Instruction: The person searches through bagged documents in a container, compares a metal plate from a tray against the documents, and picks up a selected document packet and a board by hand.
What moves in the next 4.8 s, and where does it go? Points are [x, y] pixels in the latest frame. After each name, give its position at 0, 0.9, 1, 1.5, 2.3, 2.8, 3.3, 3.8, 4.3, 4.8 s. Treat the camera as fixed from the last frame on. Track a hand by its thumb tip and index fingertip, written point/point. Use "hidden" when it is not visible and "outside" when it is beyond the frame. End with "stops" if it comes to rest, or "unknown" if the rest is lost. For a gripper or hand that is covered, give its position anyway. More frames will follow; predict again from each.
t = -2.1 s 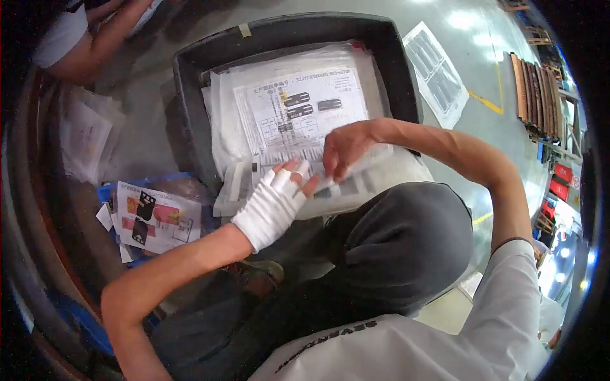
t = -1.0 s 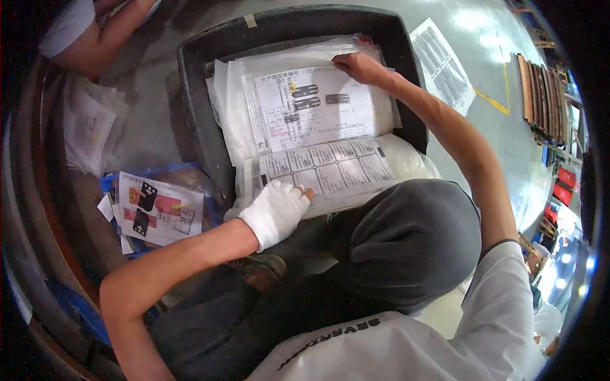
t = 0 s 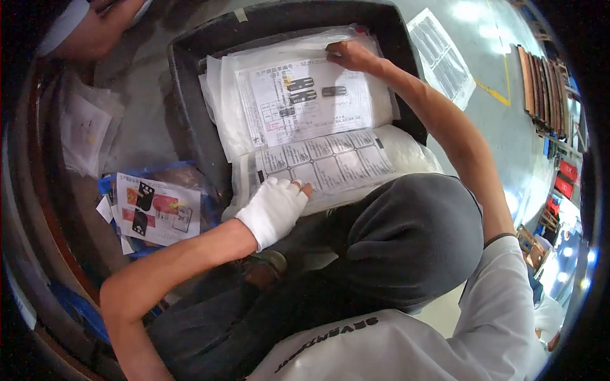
bagged document with small black samples: [305, 99] [304, 98] [304, 98] [301, 109] [315, 162] [308, 161] hidden hidden hidden hidden
bagged diagram sheet with yellow tape: hidden hidden hidden [303, 73] [309, 93] [306, 92] [309, 155] [317, 169] [317, 164] hidden
bagged form with red markings: hidden hidden hidden hidden hidden hidden [294, 90] [302, 98] [300, 103] [326, 160]
bagged form with green panel: hidden hidden hidden hidden hidden hidden hidden hidden [286, 74] [296, 99]
left hand: [292, 206]/[306, 188] [294, 204]/[305, 188] [295, 204]/[306, 188] [301, 192]/[322, 179] [298, 206]/[321, 182] [298, 205]/[315, 185] [300, 187]/[317, 164] [303, 209]/[315, 191] [300, 204]/[317, 184] [299, 210]/[308, 183]
right hand: [328, 58]/[326, 52] [328, 56]/[324, 51] [328, 56]/[325, 51] [339, 123]/[343, 114] [330, 50]/[329, 37] [336, 51]/[335, 47] [358, 178]/[353, 173] [325, 59]/[322, 46] [339, 99]/[336, 97] [323, 64]/[319, 52]

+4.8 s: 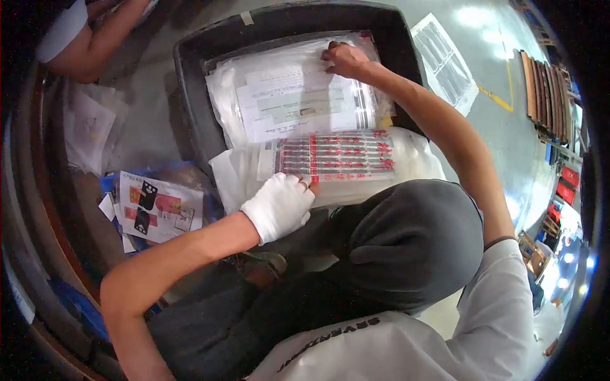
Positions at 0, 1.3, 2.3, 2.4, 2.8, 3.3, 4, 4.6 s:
bagged form with green panel: [300, 103] [298, 131] hidden hidden hidden hidden hidden hidden
bagged document with dark film: hidden [302, 83] [330, 148] [329, 152] [330, 154] [331, 156] hidden hidden
bagged document with two grey rectangles: hidden hidden [296, 90] [296, 90] [297, 95] [292, 99] [306, 151] hidden
left hand: [301, 212]/[311, 186] [299, 185]/[311, 155] [297, 175]/[311, 147] [297, 185]/[304, 151] [298, 188]/[303, 164] [294, 177]/[311, 153] [295, 188]/[306, 169] [277, 183]/[284, 158]
right hand: [327, 68]/[323, 56] [339, 135]/[339, 128] [358, 159]/[354, 157] [355, 163]/[350, 163] [324, 59]/[321, 44] [345, 98]/[340, 95] [330, 81]/[326, 73] [318, 74]/[306, 53]

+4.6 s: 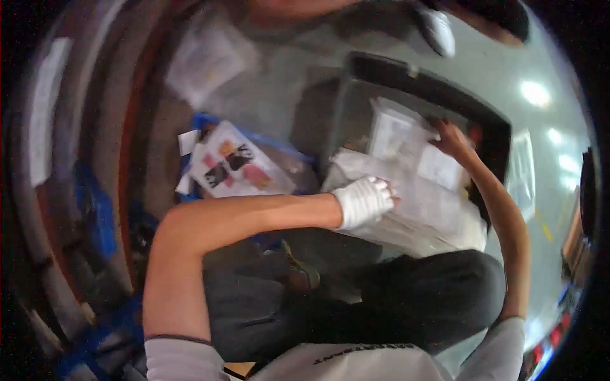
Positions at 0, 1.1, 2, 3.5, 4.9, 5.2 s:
stack of bagged documents: [210, 59] [218, 55] [219, 41] [331, 151] [342, 157] [341, 156]
left hand: [377, 215]/[391, 198] [196, 78]/[190, 90] [209, 70]/[214, 65] [299, 195]/[298, 184] [298, 171]/[286, 164] [299, 172]/[292, 168]
right hand: [433, 141]/[432, 119] [304, 139]/[305, 134] [307, 138]/[313, 134] [457, 140]/[445, 141] [495, 193]/[484, 186] [484, 251]/[471, 239]

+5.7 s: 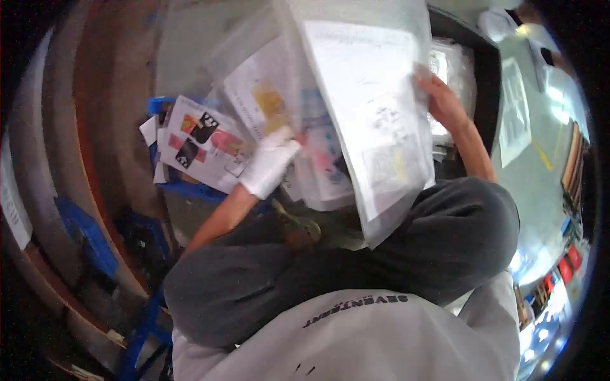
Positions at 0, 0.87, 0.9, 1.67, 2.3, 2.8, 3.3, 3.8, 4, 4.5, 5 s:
stack of bagged documents: [281, 105] [426, 97] [425, 96] [412, 103] [421, 103] [464, 106] [474, 111] [419, 70] [453, 65] [390, 79] [371, 104]
bagged document with blue logo: [319, 143] [386, 116] [386, 116] hidden hidden hidden hidden hidden hidden hidden hidden
bagged document with gold samples: [262, 95] [292, 118] [292, 117] [339, 135] [357, 124] [446, 113] hidden hidden hidden [361, 106] [324, 124]
bagged document with blue and black samples: hidden hidden hidden [275, 98] [275, 98] [310, 112] [303, 111] [302, 116] [313, 112] [280, 45] hidden
left hand: [296, 145]/[304, 135] [269, 148]/[269, 143] [267, 147]/[268, 142] [311, 157]/[314, 146] [296, 176]/[292, 164] [286, 160]/[270, 151] [266, 156]/[265, 159] [261, 138]/[258, 123] [269, 136]/[266, 121] [293, 125]/[298, 107] [301, 131]/[314, 123]
right hand: [418, 78]/[407, 74] [458, 83]/[447, 79] [457, 83]/[447, 79] [437, 89]/[425, 88] [454, 103]/[450, 98] [518, 134]/[505, 117] [500, 176]/[486, 156] [459, 65]/[443, 58] [453, 68]/[440, 61] [437, 82]/[435, 75] [412, 103]/[403, 103]

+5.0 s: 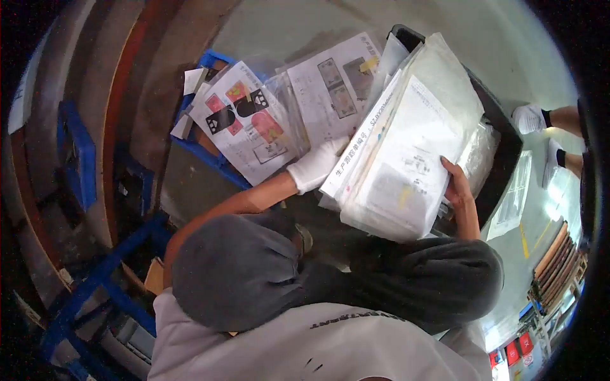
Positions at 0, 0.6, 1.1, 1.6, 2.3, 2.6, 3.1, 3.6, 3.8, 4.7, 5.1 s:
stack of bagged documents: [412, 148] [474, 164] [461, 162] [456, 161] [437, 154] [433, 154] [431, 151] [422, 149] [425, 156] [446, 164] [410, 146]
bagged document with gold samples: [360, 148] [422, 175] [391, 170] [391, 168] hidden hidden hidden hidden hidden hidden hidden
bagged document with banknote design: [335, 88] [359, 102] [360, 101] [259, 47] [424, 168] [424, 166] [424, 161] hidden hidden hidden hidden
bagged document with striped pattern: hidden hidden hidden [364, 98] [364, 98] [360, 90] [303, 75] [420, 141] [420, 165] [443, 178] [410, 160]
bagged form with grey pictures: hidden hidden hidden hidden hidden hidden hidden [323, 82] [323, 82] [346, 114] hidden
left hand: [353, 146]/[365, 144] [326, 146]/[318, 151] [319, 136]/[316, 131] [228, 89]/[228, 73] [367, 170]/[359, 173] [330, 126]/[328, 128] [251, 73]/[252, 71] [353, 122]/[352, 112] [378, 167]/[377, 154] [309, 130]/[314, 125] [333, 151]/[338, 140]
right hand: [441, 160]/[431, 156] [495, 183]/[489, 176] [482, 176]/[477, 165] [477, 173]/[468, 164] [454, 167]/[452, 158] [456, 167]/[453, 159] [458, 169]/[455, 160] [458, 169]/[453, 161] [464, 165]/[453, 159] [474, 177]/[462, 168] [446, 158]/[439, 149]

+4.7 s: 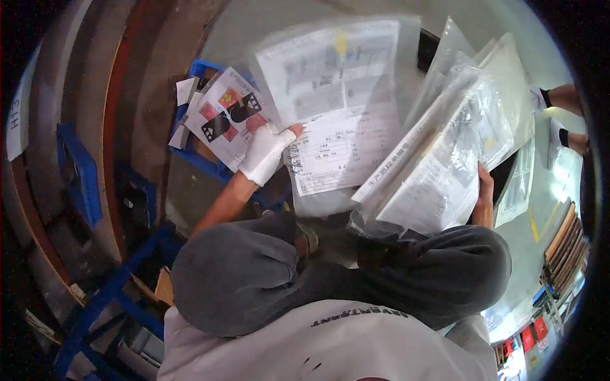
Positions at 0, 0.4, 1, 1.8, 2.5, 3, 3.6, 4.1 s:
bagged document with cat-paw samples: [227, 118] [227, 118] [227, 118] [227, 118] [239, 126] [210, 134] [354, 142] [372, 133]
stack of bagged documents: [446, 152] [405, 136] [374, 132] [226, 45] [169, 44] stops
bagged document with striped pattern: [443, 167] [406, 151] [367, 145] hidden hidden hidden hidden hidden
left hand: [299, 129]/[304, 123] [327, 148]/[331, 137] [338, 166]/[341, 138] [196, 71]/[207, 59] [209, 142]/[211, 140] [194, 145]/[198, 123] [292, 123]/[307, 109] [223, 127]/[229, 99]
right hand: [476, 164]/[463, 155] [444, 145]/[437, 137] [414, 142]/[417, 133] [399, 101]/[385, 91] [376, 118]/[364, 113] [375, 120]/[363, 108] [391, 141]/[383, 119] [391, 125]/[389, 117]

